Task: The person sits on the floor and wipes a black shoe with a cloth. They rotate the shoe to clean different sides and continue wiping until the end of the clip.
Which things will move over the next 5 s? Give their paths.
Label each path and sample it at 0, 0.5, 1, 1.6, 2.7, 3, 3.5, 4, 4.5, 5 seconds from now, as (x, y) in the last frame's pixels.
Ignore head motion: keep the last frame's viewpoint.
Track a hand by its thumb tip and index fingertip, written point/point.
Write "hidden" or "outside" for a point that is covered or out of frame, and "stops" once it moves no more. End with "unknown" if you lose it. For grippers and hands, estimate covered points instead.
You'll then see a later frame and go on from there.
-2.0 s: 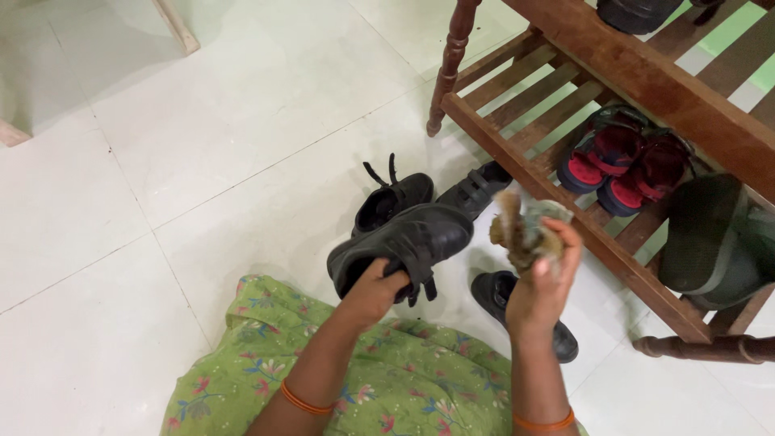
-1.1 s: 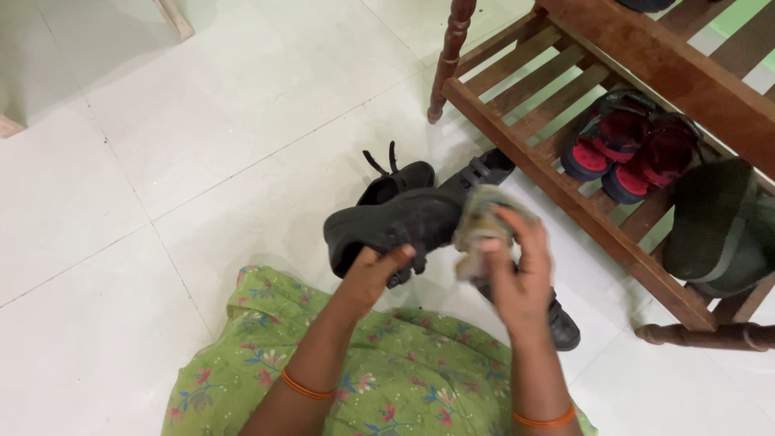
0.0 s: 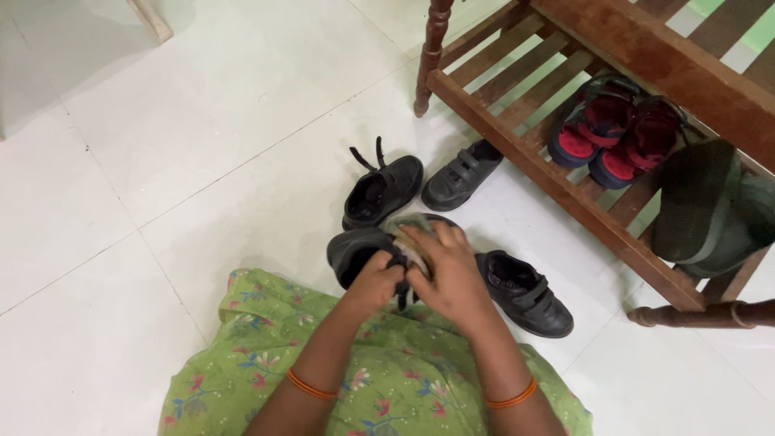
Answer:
black velcro-strap shoe: (383, 248) (390, 241) (388, 242) (375, 231) (398, 248) (367, 230) (383, 252) (390, 246) (376, 229) (392, 235)
dirty beige cloth: (409, 240) (477, 233) (453, 226) (412, 227) (462, 227) (420, 221) (419, 241) (448, 237) (418, 228) (439, 232)
left hand: (402, 270)/(406, 264) (390, 260)/(394, 250) (391, 261)/(394, 250) (361, 244)/(362, 232) (410, 270)/(414, 262) (385, 254)/(390, 249) (419, 292)/(423, 278) (410, 279)/(410, 274) (367, 243)/(366, 228) (393, 254)/(392, 240)
right hand: (413, 267)/(406, 224) (501, 227)/(490, 201) (463, 218)/(466, 206) (423, 250)/(404, 223) (478, 213)/(466, 200) (425, 242)/(416, 212) (437, 252)/(416, 232) (455, 231)/(441, 213) (425, 252)/(414, 228) (444, 237)/(443, 204)

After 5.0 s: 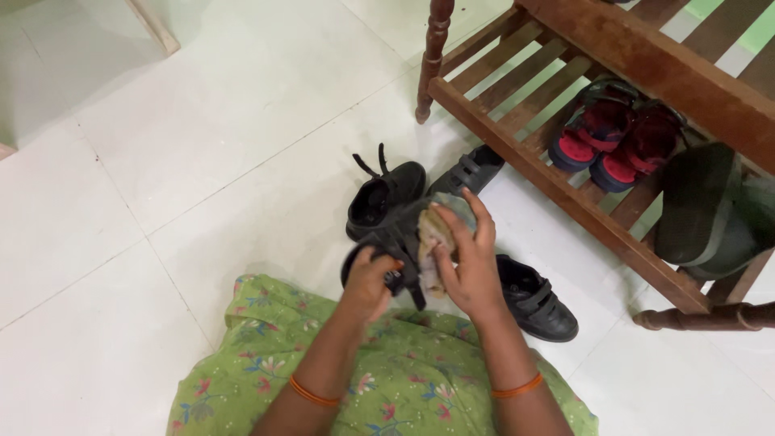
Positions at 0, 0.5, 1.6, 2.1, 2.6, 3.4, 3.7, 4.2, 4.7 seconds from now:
black velcro-strap shoe: (394, 240) (378, 213) (375, 209) (396, 225) (385, 252) (402, 236) (444, 263) (441, 259) (416, 261)
dirty beige cloth: (440, 237) (417, 230) (405, 267) (438, 240) (407, 240) (453, 230) (499, 232) (558, 218) (480, 230)
left hand: (395, 259)/(393, 245) (356, 245)/(361, 220) (370, 238)/(367, 216) (426, 273)/(419, 264) (370, 233)/(402, 236) (371, 236)/(394, 225) (416, 269)/(429, 271) (424, 295)/(422, 284) (408, 283)/(406, 268)
right hand: (444, 242)/(443, 209) (425, 242)/(427, 202) (409, 256)/(413, 236) (427, 244)/(432, 232) (404, 267)/(393, 225) (468, 233)/(450, 218) (516, 214)/(485, 209) (599, 219)/(570, 197) (447, 249)/(430, 218)

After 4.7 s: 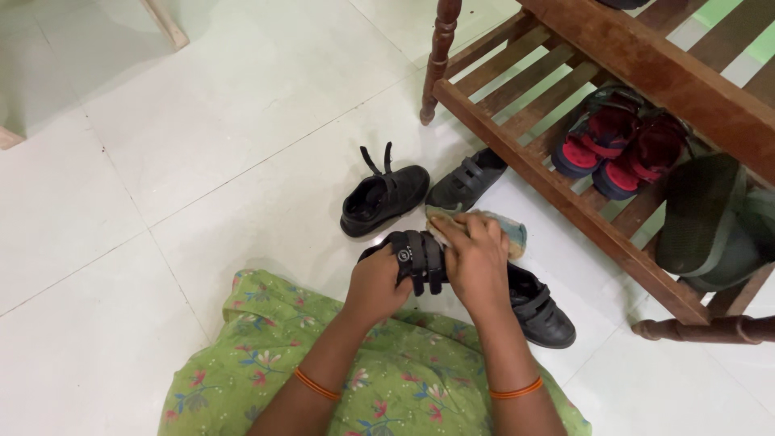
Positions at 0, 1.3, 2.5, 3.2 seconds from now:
black velcro-strap shoe: (419, 259) (423, 268) (357, 225) (401, 240)
dirty beige cloth: (484, 230) (455, 217) (394, 236) (420, 254)
left hand: (411, 280)/(409, 266) (432, 273)/(431, 261) (322, 209)/(368, 212) (380, 236)/(414, 234)
right hand: (451, 248)/(435, 216) (454, 243)/(447, 205) (388, 287)/(390, 233) (402, 249)/(432, 210)

